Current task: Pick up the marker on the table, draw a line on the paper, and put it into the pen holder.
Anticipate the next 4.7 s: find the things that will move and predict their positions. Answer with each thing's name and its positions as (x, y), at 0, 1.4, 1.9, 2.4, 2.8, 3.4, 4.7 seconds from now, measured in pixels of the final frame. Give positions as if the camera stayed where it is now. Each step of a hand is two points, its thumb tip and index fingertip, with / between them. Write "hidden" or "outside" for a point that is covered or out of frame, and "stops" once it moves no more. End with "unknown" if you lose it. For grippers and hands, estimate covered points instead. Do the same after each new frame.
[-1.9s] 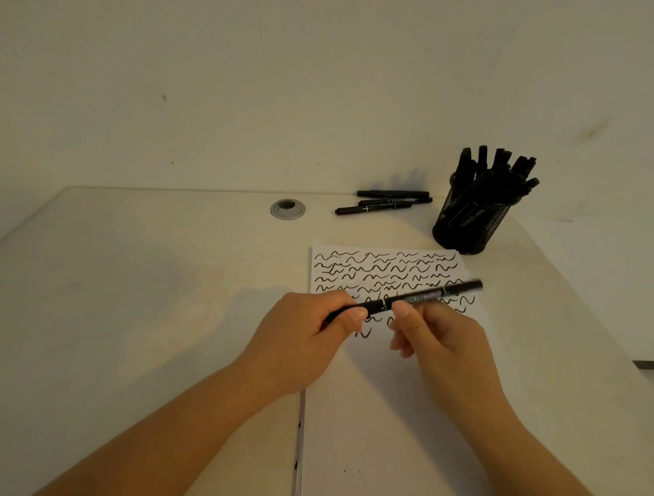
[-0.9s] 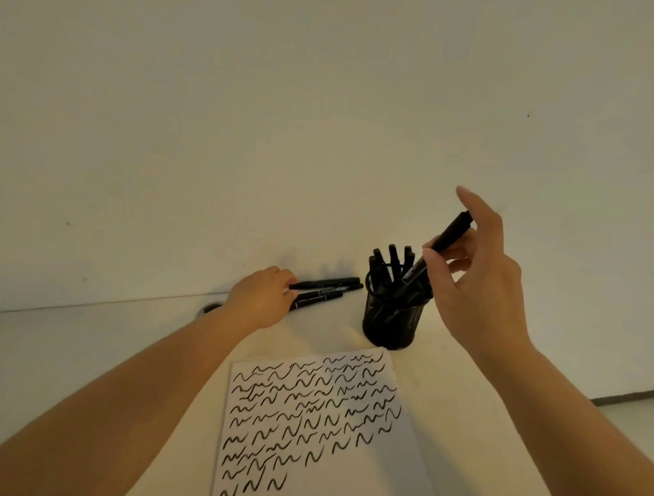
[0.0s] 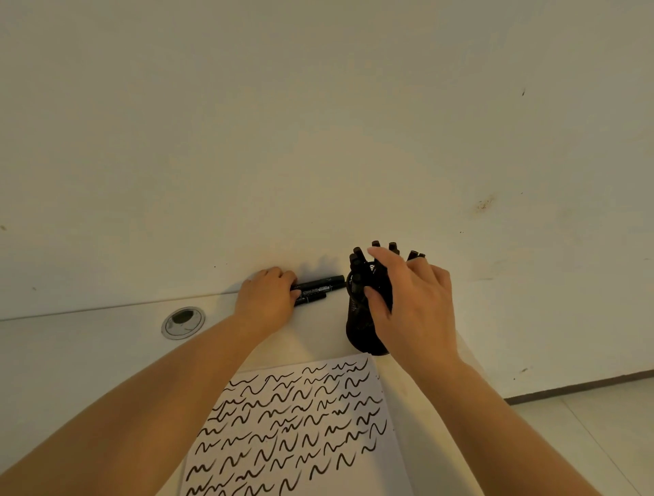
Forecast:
thick black marker: (309, 284) (273, 487) outside (382, 486) (328, 495) (349, 486) outside
left hand: (297, 286)/(293, 280) outside outside outside outside outside outside
right hand: (370, 290)/(373, 253) (290, 438)/(275, 458) outside (325, 461)/(327, 474) (292, 484)/outside (308, 465)/(316, 489) outside

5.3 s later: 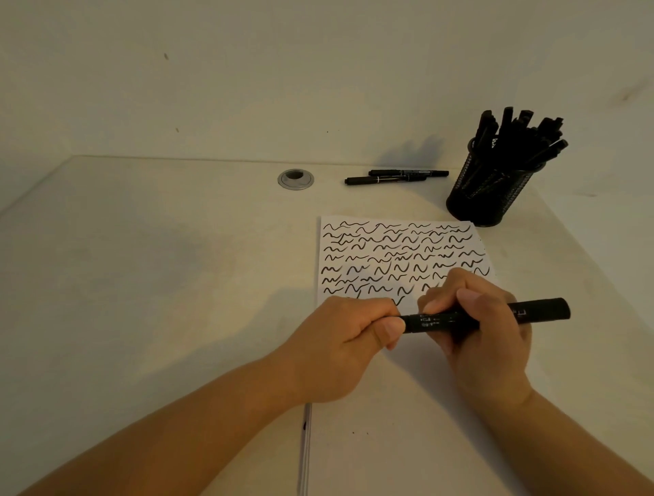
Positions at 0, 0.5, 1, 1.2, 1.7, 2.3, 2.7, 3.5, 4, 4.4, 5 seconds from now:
thick black marker: (465, 318) (470, 322) (412, 272) (417, 259) (553, 133) (581, 105) (532, 138) hidden hidden hidden hidden
slim black marker with silver bands: (385, 179) (385, 179) (385, 179) (385, 179) (385, 179) (385, 179) (387, 182) (415, 152) (465, 226) (475, 274) (518, 259)
left hand: (405, 316)/(394, 349) (404, 317)/(395, 357) (368, 266)/(356, 298) (408, 240)/(375, 272) (389, 178)/(379, 174) (379, 176)/(372, 173) (381, 177)/(373, 176) (393, 172)/(388, 170) (448, 255)/(431, 260) (422, 301)/(426, 338) (385, 277)/(380, 281)
right hand: (456, 291)/(432, 317) (452, 294)/(431, 326) (424, 258)/(415, 265) (406, 262)/(398, 254) (532, 125)/(562, 84) (565, 101)/(629, 40) (519, 132)/(542, 84) (509, 148)/(513, 115) (482, 197)/(453, 213) (456, 261)/(429, 283) (489, 240)/(483, 263)

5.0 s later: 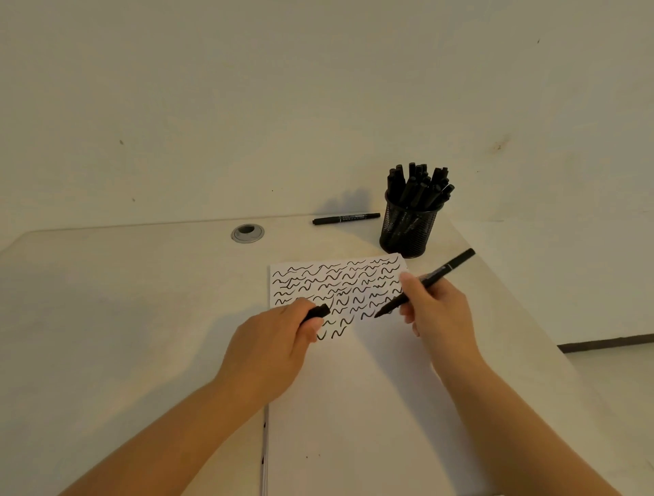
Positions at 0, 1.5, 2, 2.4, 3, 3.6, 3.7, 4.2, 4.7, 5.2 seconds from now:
slim black marker with silver bands: (425, 283) (393, 278) (388, 292) (352, 306) (351, 308) (336, 290) (338, 298) (377, 245) (458, 154) (433, 176)
left hand: (318, 312)/(318, 316) (320, 317)/(322, 315) (318, 319)/(321, 321) (320, 322)/(324, 328) (318, 321)/(325, 334) (309, 305)/(311, 314) (312, 306)/(311, 311) (347, 242)/(342, 236) (329, 226)/(324, 214) (331, 216)/(331, 206)
right hand: (401, 271)/(400, 291) (384, 266)/(371, 276) (380, 279)/(379, 290) (340, 301)/(340, 309) (336, 307)/(338, 311) (330, 296)/(334, 320) (328, 301)/(328, 296) (367, 256)/(361, 238) (451, 153)/(475, 99) (433, 167)/(434, 146)

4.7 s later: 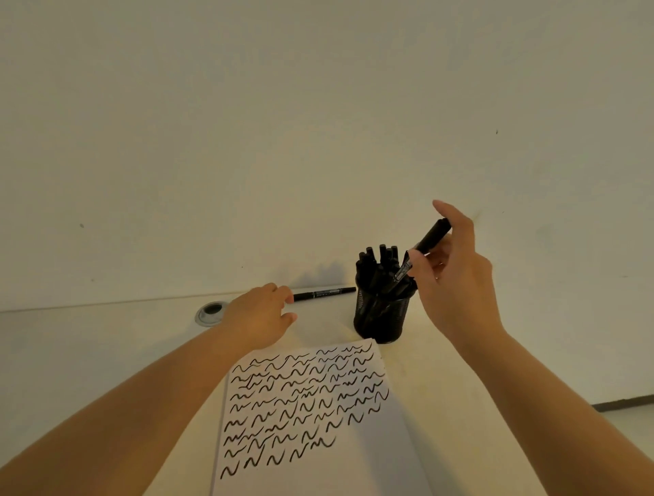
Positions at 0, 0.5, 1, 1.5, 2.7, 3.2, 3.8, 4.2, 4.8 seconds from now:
slim black marker with silver bands: (419, 253) (399, 266) (395, 277) hidden hidden hidden hidden hidden hidden
black marker with white lettering: (320, 294) (323, 293) (320, 293) (311, 286) (332, 423) (397, 381) (389, 398) (415, 394) (376, 397)
left hand: (297, 309)/(293, 294) (303, 293)/(303, 281) (305, 293)/(302, 289) (291, 298)/(290, 294) (291, 458)/outside (283, 430)/(275, 438) (279, 420)/(270, 427) (276, 423)/(268, 431) (278, 428)/(281, 418)
right hand: (413, 250)/(431, 202) (399, 257)/(399, 235) (391, 277)/(392, 257) (395, 288)/(393, 273) (310, 420)/(290, 446) (362, 378)/(360, 391) (357, 407)/(356, 419) (376, 393)/(375, 403) (368, 374)/(346, 396)

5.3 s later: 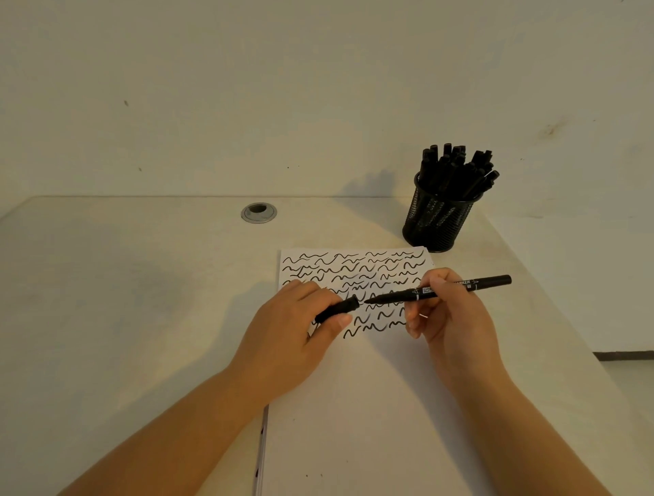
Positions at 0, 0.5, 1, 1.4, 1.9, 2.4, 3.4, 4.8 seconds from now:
black marker with white lettering: (438, 290) (398, 304) (395, 306) (392, 306) (383, 287) (542, 217) (563, 147) (477, 188)
left hand: (350, 310)/(345, 315) (358, 316)/(356, 321) (356, 319)/(356, 341) (353, 322)/(351, 347) (356, 298)/(344, 316) (426, 226)/(403, 184) (470, 208)/(427, 172) (457, 211)/(411, 169)
right hand: (426, 278)/(423, 291) (383, 291)/(388, 310) (384, 303)/(382, 309) (373, 299)/(374, 310) (378, 297)/(375, 280) (523, 216)/(540, 208) (542, 146)/(607, 99) (491, 190)/(508, 152)

